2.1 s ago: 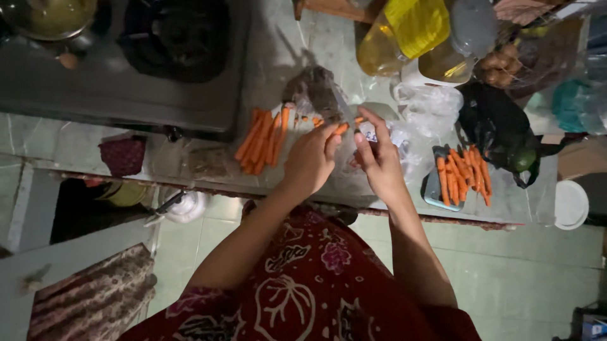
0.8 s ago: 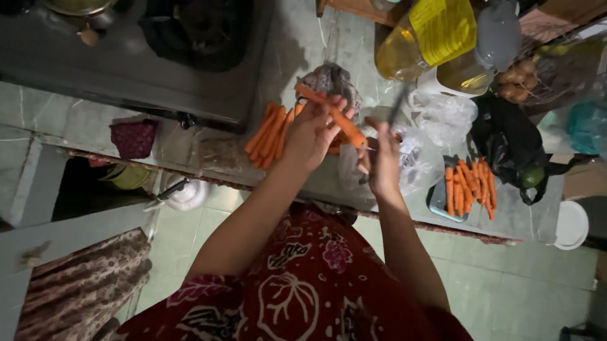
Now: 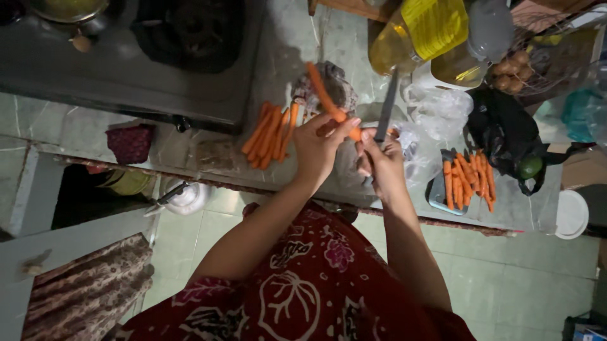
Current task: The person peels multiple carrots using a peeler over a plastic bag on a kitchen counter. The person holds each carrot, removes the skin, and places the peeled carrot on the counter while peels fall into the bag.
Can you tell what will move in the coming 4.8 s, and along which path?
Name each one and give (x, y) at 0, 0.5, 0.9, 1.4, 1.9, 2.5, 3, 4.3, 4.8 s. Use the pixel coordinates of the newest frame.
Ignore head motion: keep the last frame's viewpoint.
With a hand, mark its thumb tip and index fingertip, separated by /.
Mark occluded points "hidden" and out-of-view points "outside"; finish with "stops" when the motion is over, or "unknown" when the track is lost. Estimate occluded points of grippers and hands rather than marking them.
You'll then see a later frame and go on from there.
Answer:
long orange carrot: (331, 105) (290, 104) hidden hidden hidden hidden hidden hidden hidden
slim orange carrot: hidden hidden hidden hidden (408, 155) (404, 142) (405, 147) (403, 144) (409, 150)
kitchen knife: (386, 112) hidden hidden hidden (451, 128) (413, 139) (407, 151) (405, 138) (416, 127)
translucent plastic bag with printed paper inside: (389, 156) (389, 156) (382, 157) (382, 163) (401, 163) (431, 167) stops
left hand: (352, 123)/(348, 117) (292, 123)/(282, 115) (268, 145)/(265, 126) (347, 178)/(357, 172) (375, 157)/(382, 144) (396, 149)/(401, 135) (383, 152)/(400, 138) (396, 148)/(404, 136) (397, 149)/(406, 137)
right hand: (366, 134)/(359, 140) (404, 143)/(402, 132) (388, 142)/(385, 136) (384, 142)/(380, 140) (417, 151)/(422, 142) (425, 158)/(434, 134) (411, 164)/(423, 147) (414, 163)/(434, 139) (420, 153)/(428, 147)

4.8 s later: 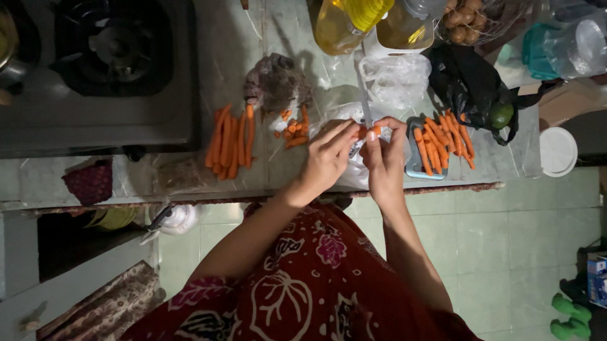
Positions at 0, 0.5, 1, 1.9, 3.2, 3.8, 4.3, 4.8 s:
slim orange carrot: (360, 133) (358, 139) (341, 116) (384, 164) hidden hidden hidden hidden
kitchen knife: (366, 109) (388, 112) (393, 118) hidden (369, 149) stops
translucent plastic bag with printed paper inside: (360, 148) (360, 148) (360, 148) (360, 148) (272, 216) (267, 226) (259, 225) (270, 216)
crumpled patterned rag: (277, 82) (277, 82) (277, 82) (277, 82) (277, 82) (277, 82) (256, 108) (285, 82)
bunch of carrot trimmings: (295, 129) (295, 129) (295, 129) (295, 129) (295, 129) (295, 129) (295, 129) (246, 164)
left hand: (349, 135)/(353, 121) (351, 138)/(359, 126) (319, 116)/(328, 114) (352, 169)/(350, 161) (268, 214)/(267, 209) (270, 216)/(264, 209) (271, 222)/(262, 204) (271, 223)/(264, 204)
right hand: (370, 134)/(377, 126) (395, 127)/(394, 121) (390, 143)/(406, 118) (394, 176)/(407, 163) (232, 170)/(238, 163) (264, 160)/(262, 153) (297, 132)/(283, 113) (285, 168)/(278, 140)

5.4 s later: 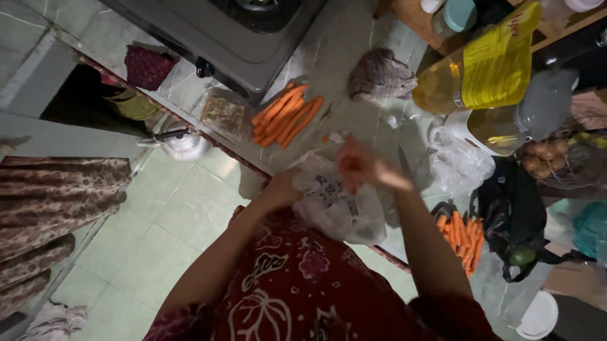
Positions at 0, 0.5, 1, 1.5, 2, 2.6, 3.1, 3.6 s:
translucent plastic bag with printed paper inside: (339, 201) (329, 200) (338, 198) (342, 204) (339, 198) (350, 195) (401, 170) (390, 102)
bunch of carrot trimmings: (352, 167) (320, 191) (322, 190) (326, 190) (330, 190) (342, 186) (403, 174) (397, 102)
left hand: (304, 194)/(301, 170) (303, 192)/(302, 170) (304, 191)/(302, 169) (309, 189)/(307, 169) (310, 188)/(309, 165) (321, 177)/(316, 160) (352, 160)/(356, 134) (424, 233)/(428, 210)
right hand: (341, 172)/(339, 163) (337, 139)/(347, 125) (353, 145)/(353, 140) (333, 194)/(322, 183) (348, 130)/(346, 131) (381, 208)/(392, 188) (432, 220)/(449, 205) (484, 287)/(482, 282)

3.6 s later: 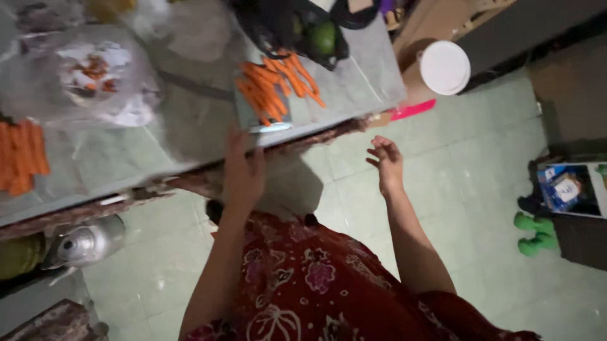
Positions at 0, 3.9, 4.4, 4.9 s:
left hand: (256, 150)/(244, 130) (247, 133)/(219, 122) unknown
right hand: (374, 146)/(373, 143) (289, 132)/(287, 122) (275, 146)/(272, 133) (293, 124)/(293, 108)

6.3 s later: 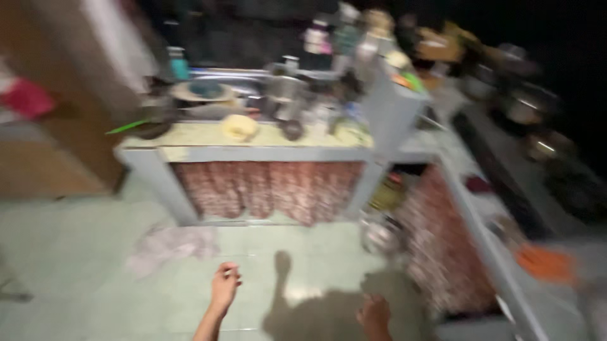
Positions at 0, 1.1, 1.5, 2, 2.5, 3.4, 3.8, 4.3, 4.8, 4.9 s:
translucent plastic bag with printed paper inside: (504, 194) (504, 194) (504, 194) (504, 194) (504, 194) (504, 194) (504, 194) outside outside outside
bunch of carrot trimmings: (482, 194) (482, 194) (482, 194) (482, 194) (482, 194) (482, 194) (502, 262) outside outside outside
blue vegetable peeler: hidden outside outside (355, 17) (308, 184) outside outside outside outside outside
left hand: (236, 263)/(236, 261) (75, 188)/(84, 183) (37, 149)/(42, 145) (231, 95)/(239, 93) (308, 194)/(309, 206) outside outside outside outside outside
right hand: (353, 306)/(360, 291) (272, 24)/(276, 3) (297, 22)/(302, 9) (352, 55)/(366, 44) (311, 224)/(324, 219) outside outside outside outside outside

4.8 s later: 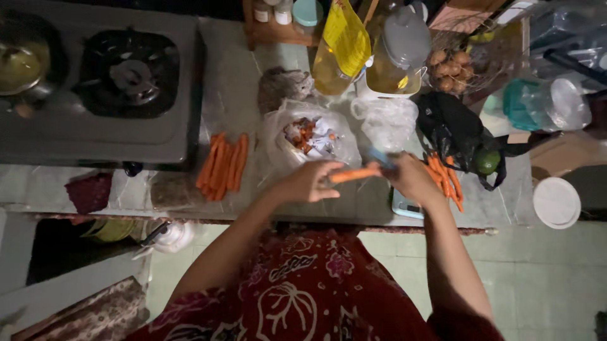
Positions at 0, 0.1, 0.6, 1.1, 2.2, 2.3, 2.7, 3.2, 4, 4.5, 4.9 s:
orange carrot: (354, 174) (343, 165) (331, 134) (324, 142) (328, 132) (326, 140) (322, 141) (320, 131) (321, 140) (317, 140) (317, 135)
blue vegetable peeler: (381, 158) (360, 143) (322, 147) (352, 113) (327, 143) (337, 130) (355, 118) (315, 148) (330, 134) (324, 129) (342, 111)
left hand: (330, 184)/(334, 163) (335, 177)/(336, 167) (320, 156)/(324, 156) (314, 164)/(316, 159) (314, 147)/(325, 151) (313, 150)/(324, 152) (306, 157)/(315, 160) (300, 140)/(318, 154) (302, 145)/(314, 149) (303, 142)/(316, 147) (295, 138)/(310, 154)
right hand: (380, 170)/(381, 165) (362, 155)/(366, 143) (325, 152)/(327, 130) (348, 112)/(357, 98) (330, 147)/(337, 124) (337, 136)/(345, 117) (348, 117)/(358, 106) (320, 150)/(327, 129) (329, 139)/(337, 119) (324, 135)/(333, 115) (338, 121)/(348, 102)

